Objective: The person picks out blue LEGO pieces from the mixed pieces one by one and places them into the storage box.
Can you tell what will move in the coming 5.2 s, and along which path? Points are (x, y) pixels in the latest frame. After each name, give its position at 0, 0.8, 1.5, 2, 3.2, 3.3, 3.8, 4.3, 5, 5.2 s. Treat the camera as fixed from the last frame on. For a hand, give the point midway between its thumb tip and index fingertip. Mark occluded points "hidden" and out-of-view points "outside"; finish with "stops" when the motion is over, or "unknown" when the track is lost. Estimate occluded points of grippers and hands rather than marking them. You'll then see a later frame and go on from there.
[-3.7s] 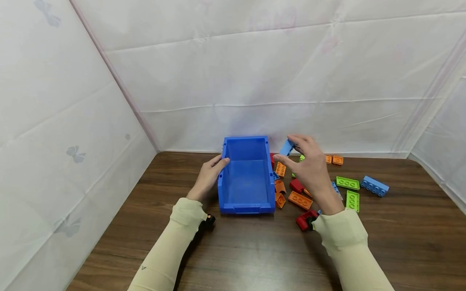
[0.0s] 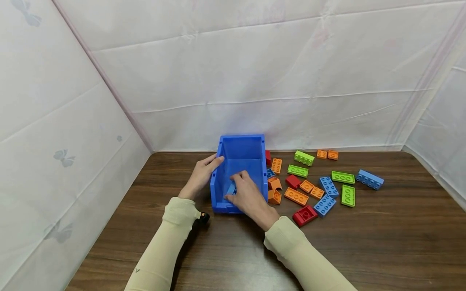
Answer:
right hand: (221, 188) (222, 191) (223, 192) (222, 190) (227, 169) (230, 166) (245, 154) (259, 148) (267, 153) (266, 156)

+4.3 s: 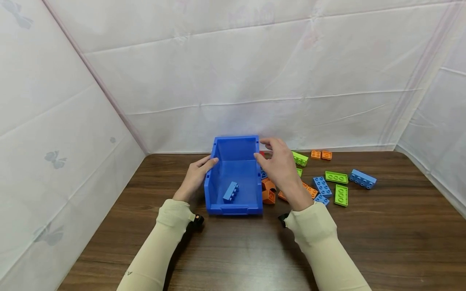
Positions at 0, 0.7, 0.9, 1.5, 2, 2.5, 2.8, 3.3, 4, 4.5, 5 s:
small square blue LEGO brick: (263, 174) (263, 174) (263, 174) (263, 172) (264, 171) (264, 171) (264, 171) (264, 171) (264, 171) (265, 170) (267, 165)
right hand: (252, 148) (260, 153) (260, 157) (257, 166) (255, 170) (255, 171) (254, 172) (255, 173) (255, 172) (257, 171) (258, 165)

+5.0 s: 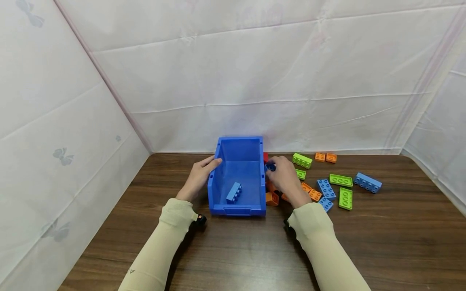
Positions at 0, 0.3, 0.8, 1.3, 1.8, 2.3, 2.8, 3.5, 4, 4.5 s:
small square blue LEGO brick: (271, 167) (272, 163) (272, 158) (270, 154) (260, 155) (249, 162) (243, 170) (235, 183) (233, 189) (233, 191)
right hand: (262, 167) (262, 164) (262, 158) (259, 153) (250, 154) (238, 163) (232, 172) (225, 185) (222, 190) (224, 191)

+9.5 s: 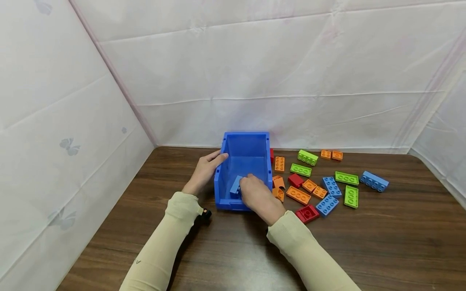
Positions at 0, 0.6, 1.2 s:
right hand: (236, 190) (233, 186) (236, 180)

